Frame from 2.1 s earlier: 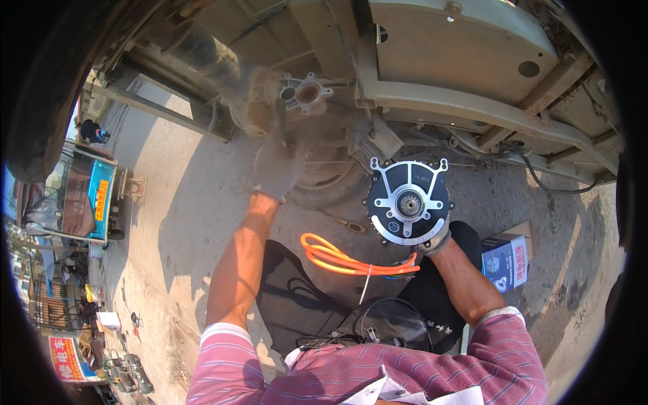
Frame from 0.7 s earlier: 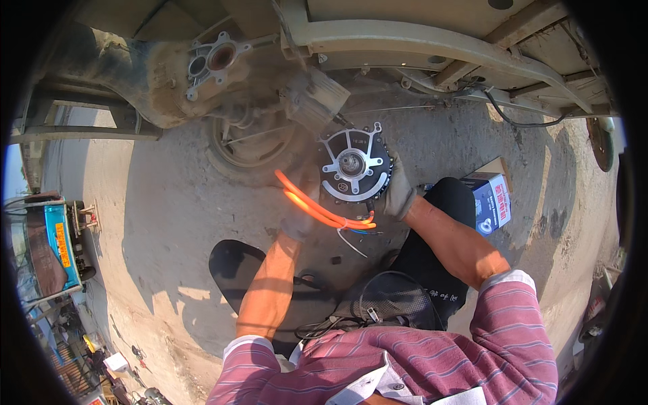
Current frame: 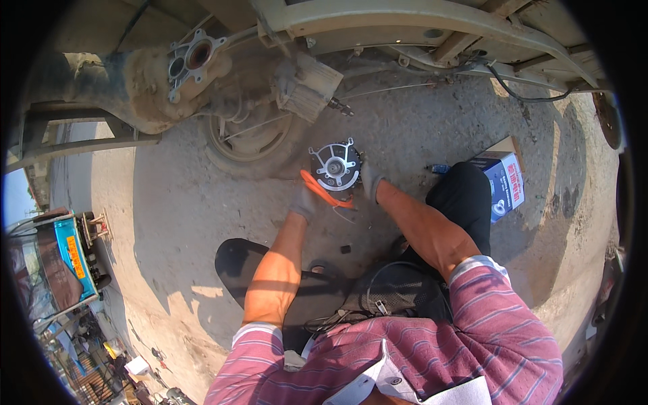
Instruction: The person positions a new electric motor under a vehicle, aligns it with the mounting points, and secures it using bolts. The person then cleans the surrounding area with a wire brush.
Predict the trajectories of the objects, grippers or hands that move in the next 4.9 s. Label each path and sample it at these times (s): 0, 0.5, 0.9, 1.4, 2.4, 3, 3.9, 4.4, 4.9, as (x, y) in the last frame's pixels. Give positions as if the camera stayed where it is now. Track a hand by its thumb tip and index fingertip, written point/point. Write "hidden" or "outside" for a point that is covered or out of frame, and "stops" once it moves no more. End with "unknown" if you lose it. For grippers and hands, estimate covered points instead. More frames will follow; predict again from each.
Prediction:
blue sealant tube: (438, 168) (438, 168) (438, 168) (438, 168) hidden (420, 110) (254, 155) (236, 155) (189, 68)
left hand: (306, 169)/(320, 164) (304, 167)/(315, 161) (301, 208)/(304, 210) (351, 258)/(344, 251) (356, 225)/(350, 213) (342, 158)/(346, 143) (271, 142)/(277, 126) (248, 141)/(261, 128) (211, 115)/(222, 108)
right hand: (362, 152)/(341, 162) (361, 150)/(342, 164) (372, 115)/(368, 124) (397, 85)/(376, 89) (435, 163)/(436, 162) (425, 123)/(418, 100) (275, 154)/(280, 140) (262, 152)/(278, 141) (228, 65)/(239, 53)

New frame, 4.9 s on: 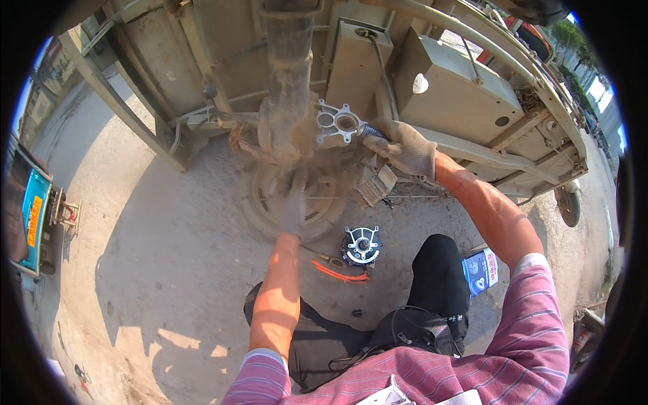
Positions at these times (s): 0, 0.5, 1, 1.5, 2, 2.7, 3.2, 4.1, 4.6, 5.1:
blue sealant tube: (374, 133) (346, 96) (337, 96) (336, 97) (338, 98) (341, 99) (345, 101) (349, 103) stops
right hand: (365, 142)/(361, 137) (351, 103)/(349, 96) (339, 101)/(342, 92) (340, 103)/(342, 91) (340, 103)/(345, 95) (349, 104)/(351, 96) (352, 107)/(354, 98) (358, 110)/(357, 99) (356, 109)/(357, 96) (359, 112)/(362, 99)

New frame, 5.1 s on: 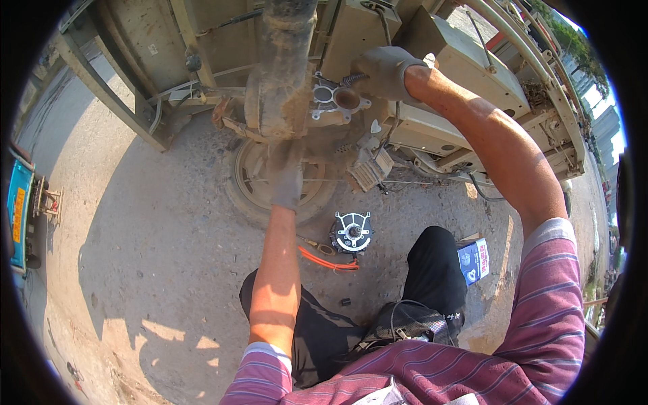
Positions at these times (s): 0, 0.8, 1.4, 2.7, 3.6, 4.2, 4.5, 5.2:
blue sealant tube: (354, 78) (362, 80) (366, 82) (373, 88) (377, 92) (381, 96) (382, 97) (378, 94)
right hand: (360, 89)/(363, 76) (366, 88)/(368, 79) (369, 90)/(371, 80) (376, 94)/(381, 83) (382, 101)/(385, 90) (384, 103)/(389, 95) (388, 104)/(389, 97) (382, 100)/(388, 91)

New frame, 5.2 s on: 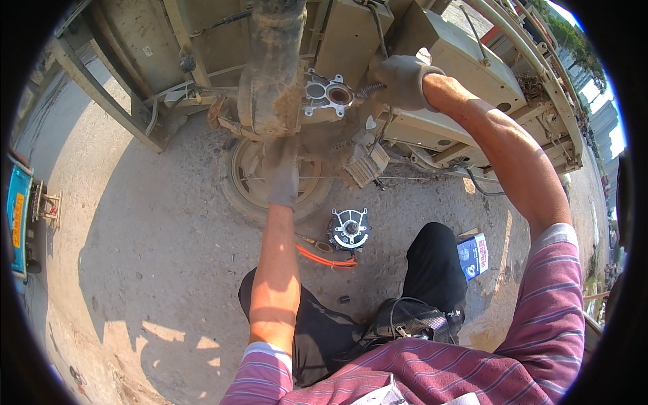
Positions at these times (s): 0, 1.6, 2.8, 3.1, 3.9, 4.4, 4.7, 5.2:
blue sealant tube: (372, 89) (369, 96) (358, 98) stops
right hand: (376, 95)/(382, 86) (370, 102)/(378, 96) (362, 107)/(358, 94) (357, 105)/(359, 94) (364, 109)/(359, 95) (365, 110)/(363, 95) stops

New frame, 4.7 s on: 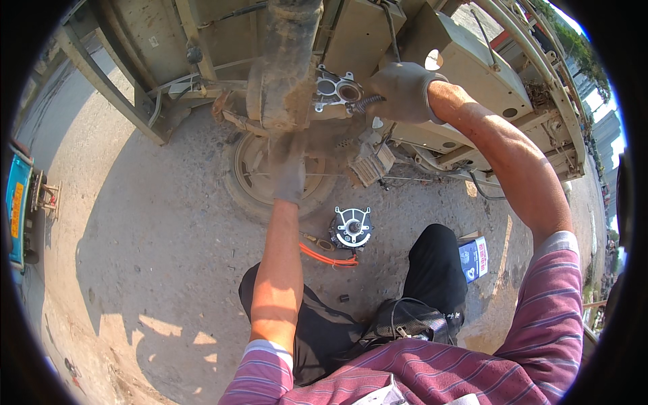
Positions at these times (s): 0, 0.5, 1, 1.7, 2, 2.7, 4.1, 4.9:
blue sealant tube: (371, 101) (370, 97) (365, 95) (361, 91) (359, 90) (356, 88) (362, 67) (358, 72)
right hand: (375, 110)/(371, 93) (375, 106)/(374, 93) (369, 103)/(366, 92) (363, 99)/(367, 89) (361, 99)/(369, 89) (359, 93)/(368, 86) (361, 74)/(365, 65) (361, 79)/(366, 71)

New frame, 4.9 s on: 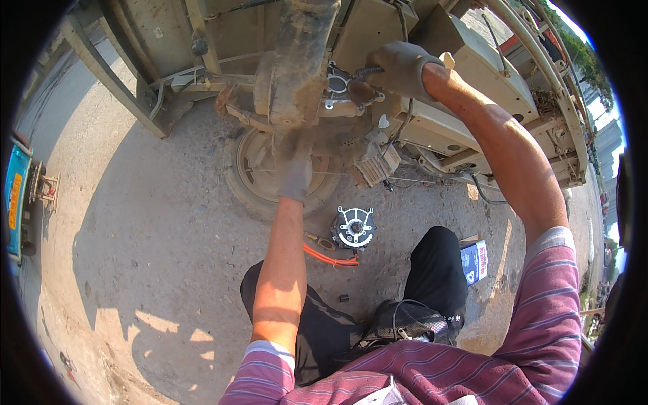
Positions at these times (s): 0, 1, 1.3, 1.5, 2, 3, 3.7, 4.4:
blue sealant tube: (369, 71) (362, 74) (359, 73) (356, 72) (349, 70) (343, 70) (354, 71) (363, 83)
right hand: (371, 77)/(376, 70) (367, 81)/(371, 73) (363, 80)/(367, 73) (359, 78)/(364, 71) (353, 77)/(361, 76) (349, 79)/(357, 69) (359, 83)/(368, 71) (360, 93)/(366, 83)

